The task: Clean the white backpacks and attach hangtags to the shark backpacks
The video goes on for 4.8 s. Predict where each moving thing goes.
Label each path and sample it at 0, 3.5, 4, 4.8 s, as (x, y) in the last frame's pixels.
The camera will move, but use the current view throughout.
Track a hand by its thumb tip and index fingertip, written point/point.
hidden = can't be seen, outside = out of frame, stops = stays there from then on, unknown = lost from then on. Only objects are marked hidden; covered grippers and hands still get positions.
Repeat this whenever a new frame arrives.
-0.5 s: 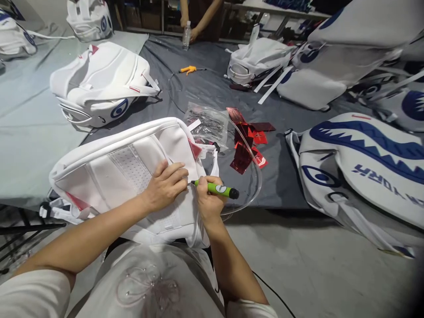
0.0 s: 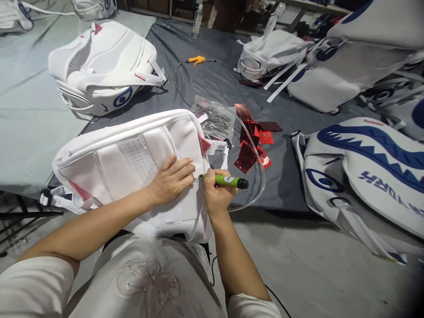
white shark backpack: (132, 175) (125, 210) (146, 211) (145, 202)
green pen tool: (225, 180) (159, 192) (158, 211) (165, 157)
left hand: (194, 180)/(190, 179) (131, 167)/(134, 154) (143, 167)/(157, 126) (148, 160)/(157, 127)
right hand: (208, 171)/(206, 176) (151, 186)/(144, 180) (151, 197)/(138, 190) (166, 163)/(162, 143)

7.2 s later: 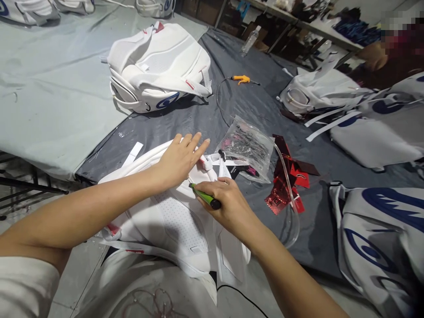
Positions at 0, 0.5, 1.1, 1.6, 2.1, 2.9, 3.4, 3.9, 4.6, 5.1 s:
white shark backpack: (174, 214) (171, 213) (169, 212) (170, 212) (167, 212) (175, 231) (179, 236) (178, 228) (169, 223) (169, 222)
green pen tool: (205, 196) (200, 195) (204, 201) (204, 199) (198, 196) (183, 218) (175, 208) (177, 198) (176, 148) (176, 149)
left hand: (188, 170)/(207, 141) (188, 164)/(207, 141) (190, 163)/(206, 142) (190, 163)/(205, 142) (188, 166)/(203, 143) (152, 176)/(177, 131) (146, 182)/(167, 125) (150, 167)/(172, 133) (151, 169)/(170, 132) (153, 165)/(166, 133)
right hand: (200, 196)/(192, 194) (199, 196)/(189, 193) (195, 197)/(193, 190) (194, 195)/(191, 188) (194, 196)/(189, 191) (172, 214)/(168, 207) (166, 205)/(160, 193) (165, 197)/(162, 186) (164, 166)/(169, 146) (165, 166)/(169, 148)

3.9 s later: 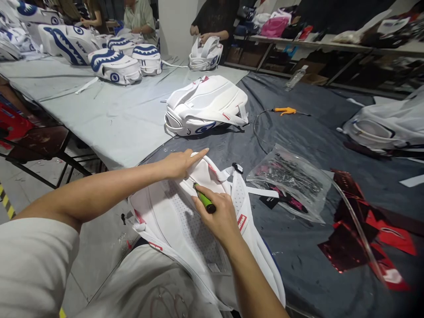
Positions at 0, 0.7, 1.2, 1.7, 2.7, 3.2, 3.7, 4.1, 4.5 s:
white shark backpack: (202, 230) (194, 226) (194, 224) (193, 225) (196, 221) stops
green pen tool: (205, 200) (209, 162) (209, 163) (220, 183) (202, 188) stops
right hand: (195, 196)/(194, 188) (197, 176)/(203, 159) (198, 176)/(203, 161) (211, 179)/(211, 172) (197, 188)/(193, 181) (199, 189)/(195, 182) (197, 189)/(194, 181) (196, 188)/(191, 180) (196, 190)/(190, 180)

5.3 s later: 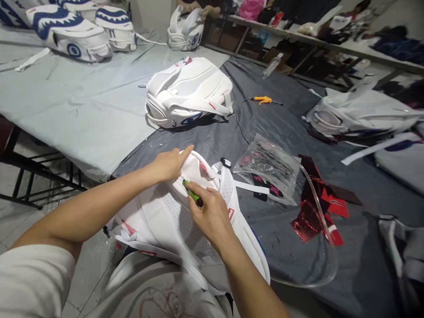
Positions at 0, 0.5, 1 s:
white shark backpack: (185, 223) (175, 215) (183, 219)
green pen tool: (193, 193) (306, 216) (260, 193)
right hand: (187, 195)/(179, 184) (293, 204)/(290, 197) (256, 191)/(262, 193)

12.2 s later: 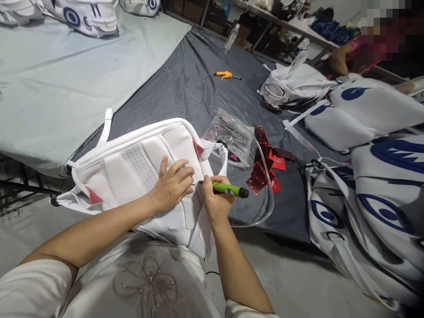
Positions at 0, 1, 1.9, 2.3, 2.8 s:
green pen tool: (225, 188) (212, 171) (223, 179) (219, 176) (221, 171)
right hand: (206, 177)/(206, 184) (195, 171)/(200, 178) (201, 173)/(204, 178) (200, 170)/(204, 176) (197, 171)/(202, 176)

